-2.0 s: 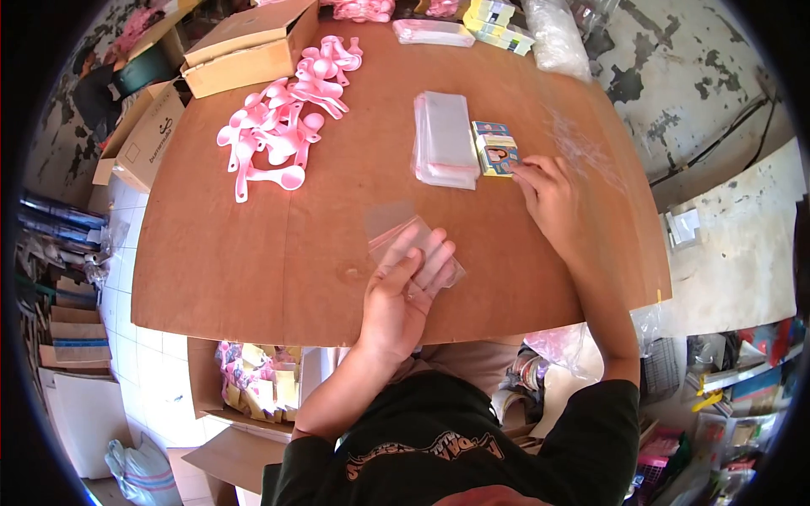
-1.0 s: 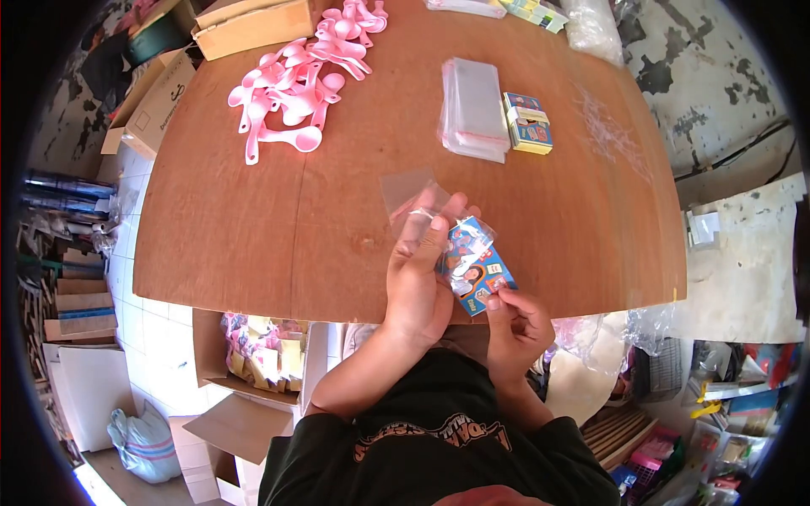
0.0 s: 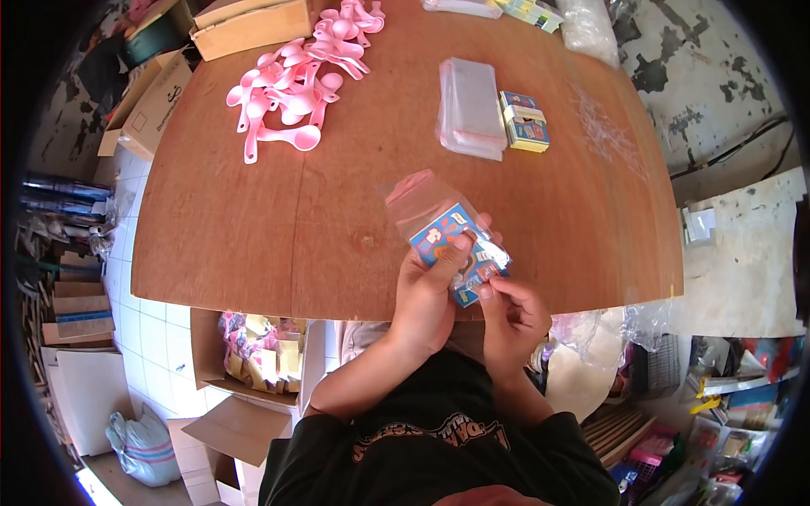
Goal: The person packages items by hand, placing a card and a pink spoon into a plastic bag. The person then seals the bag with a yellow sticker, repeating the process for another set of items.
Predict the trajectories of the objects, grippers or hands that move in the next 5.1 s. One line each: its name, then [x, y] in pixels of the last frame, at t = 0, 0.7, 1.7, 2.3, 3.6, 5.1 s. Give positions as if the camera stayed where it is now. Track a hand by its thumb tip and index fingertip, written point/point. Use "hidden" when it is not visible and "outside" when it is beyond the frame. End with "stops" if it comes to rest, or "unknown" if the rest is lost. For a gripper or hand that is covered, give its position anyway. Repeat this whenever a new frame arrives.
clear plastic bag: [440, 228] [444, 236] [420, 260] [416, 263] [315, 253] [354, 225]
blue printed card with yellow back: [459, 253] [442, 236] [427, 269] [405, 257] [281, 232] [314, 214]
pink plastic spoon: hidden hidden hidden hidden [345, 47] [422, 260]
left hand: [459, 232]/[471, 213] [481, 265]/[489, 236] [400, 242]/[370, 189] [415, 261]/[427, 224] [279, 228]/[291, 202] [308, 204]/[322, 184]
right hand: [482, 296]/[494, 278] [479, 279]/[494, 261] [461, 289]/[452, 277] [447, 289]/[449, 285] [370, 63]/[380, 57] [474, 299]/[474, 297]

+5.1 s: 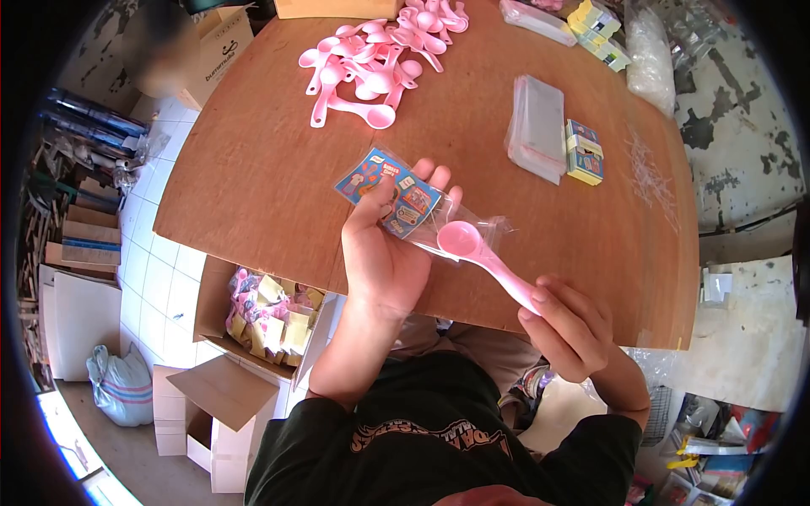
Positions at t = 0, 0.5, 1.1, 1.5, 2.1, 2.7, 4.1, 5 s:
clear plastic bag: [427, 213] [425, 215] [446, 233] [480, 238] [574, 212] [536, 284] [545, 242] [497, 255]
blue printed card with yellow back: [389, 192] [391, 190] [406, 205] [445, 215] [553, 234] [505, 323] [525, 269] [490, 276]
pink plastic spoon: [489, 262] [492, 269] [482, 264] [508, 249] [570, 224] [526, 297] [533, 248] [511, 237]
left hand: [386, 180]/[402, 164] [390, 181]/[409, 164] [403, 178]/[424, 173] [448, 190]/[470, 190] [513, 235]/[502, 143] [530, 251]/[548, 229] [526, 218]/[527, 198] [480, 217]/[482, 201]
right hand: [529, 308]/[532, 307] [537, 305]/[540, 305] [519, 317]/[518, 318] [542, 290]/[547, 291] [626, 189]/[625, 142] [576, 241]/[585, 225] [671, 205]/[671, 187] [530, 236]/[519, 218]

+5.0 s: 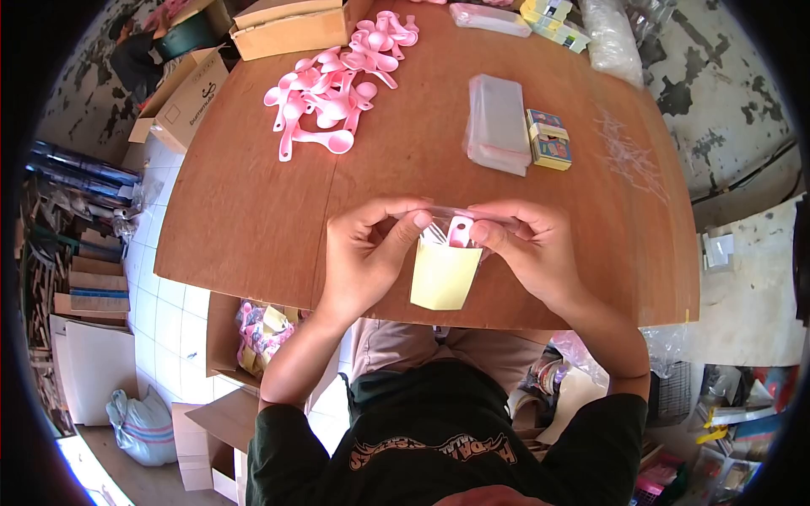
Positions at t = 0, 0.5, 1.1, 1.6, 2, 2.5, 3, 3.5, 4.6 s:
clear plastic bag: [448, 253] [440, 264] [406, 318] hidden hidden hidden hidden hidden hidden
blue printed card with yellow back: [444, 275] [435, 282] [403, 334] hidden hidden hidden hidden hidden hidden
pink plastic spoon: [459, 234] [449, 239] [410, 296] hidden hidden hidden hidden hidden hidden
clear plastic bag: hidden hidden hidden [493, 122] [495, 122] [499, 123] [419, 187] [424, 201] [428, 212]
left hand: [425, 219]/[426, 204] [401, 230]/[418, 224] [386, 328]/[367, 294] [266, 500]/[293, 492] unknown
right hand: [477, 230]/[467, 214] [483, 241]/[466, 237] [450, 309]/[444, 278] [511, 146]/[512, 142] unknown

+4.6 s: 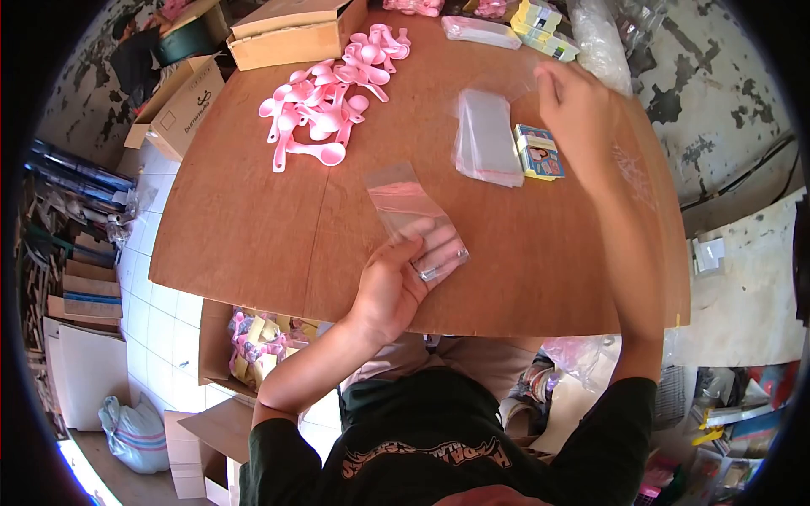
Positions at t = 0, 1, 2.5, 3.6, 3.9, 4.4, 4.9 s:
clear plastic bag: [416, 223] [423, 223] [463, 235] [439, 244] [428, 254] [416, 264] [320, 259]
blue printed card with yellow back: [540, 151] [537, 149] [470, 249] [446, 252] [438, 263] [413, 258] [289, 238]
left hand: [414, 236]/[434, 224] [420, 230]/[437, 215] [468, 252]/[479, 238] [457, 261]/[472, 237] [426, 240]/[432, 207] [428, 263]/[444, 231] [287, 234]/[299, 209]
right hand: [543, 74]/[544, 74] [557, 177]/[553, 166] [492, 291]/[498, 277] [474, 287]/[492, 257] [468, 293]/[461, 282] [446, 291]/[447, 290] [390, 202]/[395, 185]

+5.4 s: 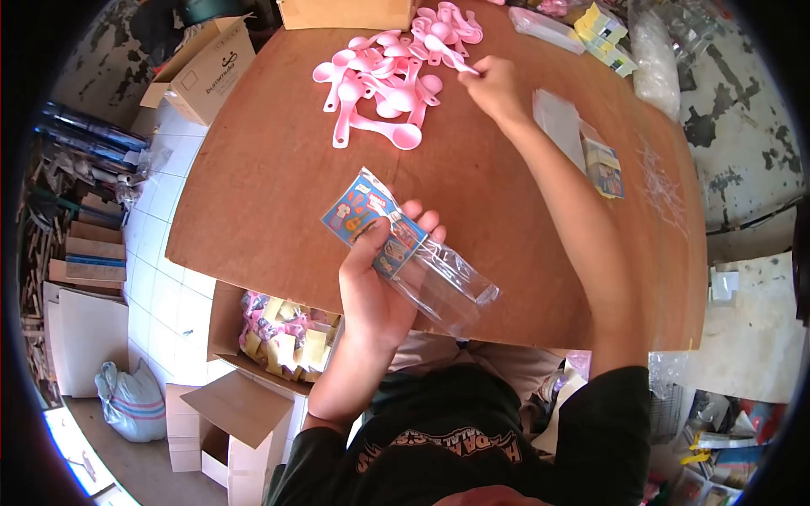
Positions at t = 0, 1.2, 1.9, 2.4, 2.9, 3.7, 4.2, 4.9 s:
clear plastic bag: [411, 253] [491, 259] [609, 256] [592, 306] [596, 297] [600, 258] [557, 251] [558, 298]
blue printed card with yellow back: [375, 225] [471, 224] [596, 282] [581, 312] [565, 340] [577, 285] [552, 287] [550, 321]
pink plastic spoon: [451, 56] [525, 276] [602, 257] [597, 278] [592, 297] [590, 264] [553, 259] [551, 277]
left hand: [379, 220]/[393, 192] [475, 213]/[497, 199] [592, 265]/[590, 209] [574, 286]/[582, 265] [568, 283]/[591, 255] [574, 249]/[576, 226] [542, 249]/[554, 232] [523, 258]/[545, 255]
right hand: [461, 79]/[473, 77] [552, 301]/[565, 302] [631, 248]/[637, 223] [615, 276]/[625, 266] [663, 232]/[653, 236] [650, 235]/[649, 211] [582, 259]/[573, 245] [597, 270]/[589, 271]

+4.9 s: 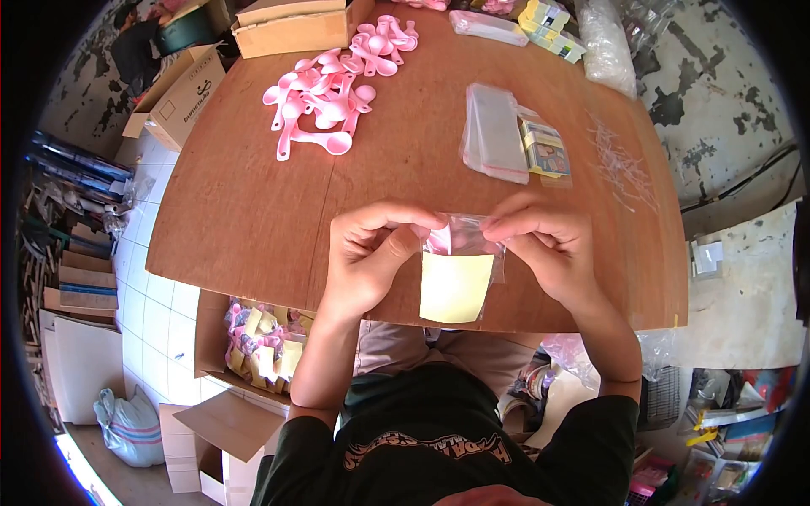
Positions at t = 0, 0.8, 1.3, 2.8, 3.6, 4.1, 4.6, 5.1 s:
clear plastic bag: [459, 263] [381, 373] hidden hidden hidden hidden hidden hidden
blue printed card with yellow back: [454, 287] [371, 382] hidden hidden hidden hidden hidden hidden
clear plastic bag: [542, 144] [542, 144] [542, 144] [487, 258] [427, 229] [397, 224] stops
blue printed card with yellow back: hidden hidden [543, 147] [543, 147] [543, 147] [503, 248] [481, 252] [486, 252]
left hand: [416, 227]/[435, 221] [364, 382]/[372, 370] [346, 380]/[347, 364] [466, 299]/[477, 250] [417, 227]/[419, 207] [426, 222]/[417, 199] [426, 221]/[415, 198] [421, 221]/[407, 193]
right hand: [506, 233]/[489, 232] [479, 242]/[480, 225] [573, 146]/[587, 139] [515, 303]/[470, 263] [575, 175]/[570, 165] [522, 279]/[521, 266] [489, 295]/[494, 284] [496, 293]/[502, 280]

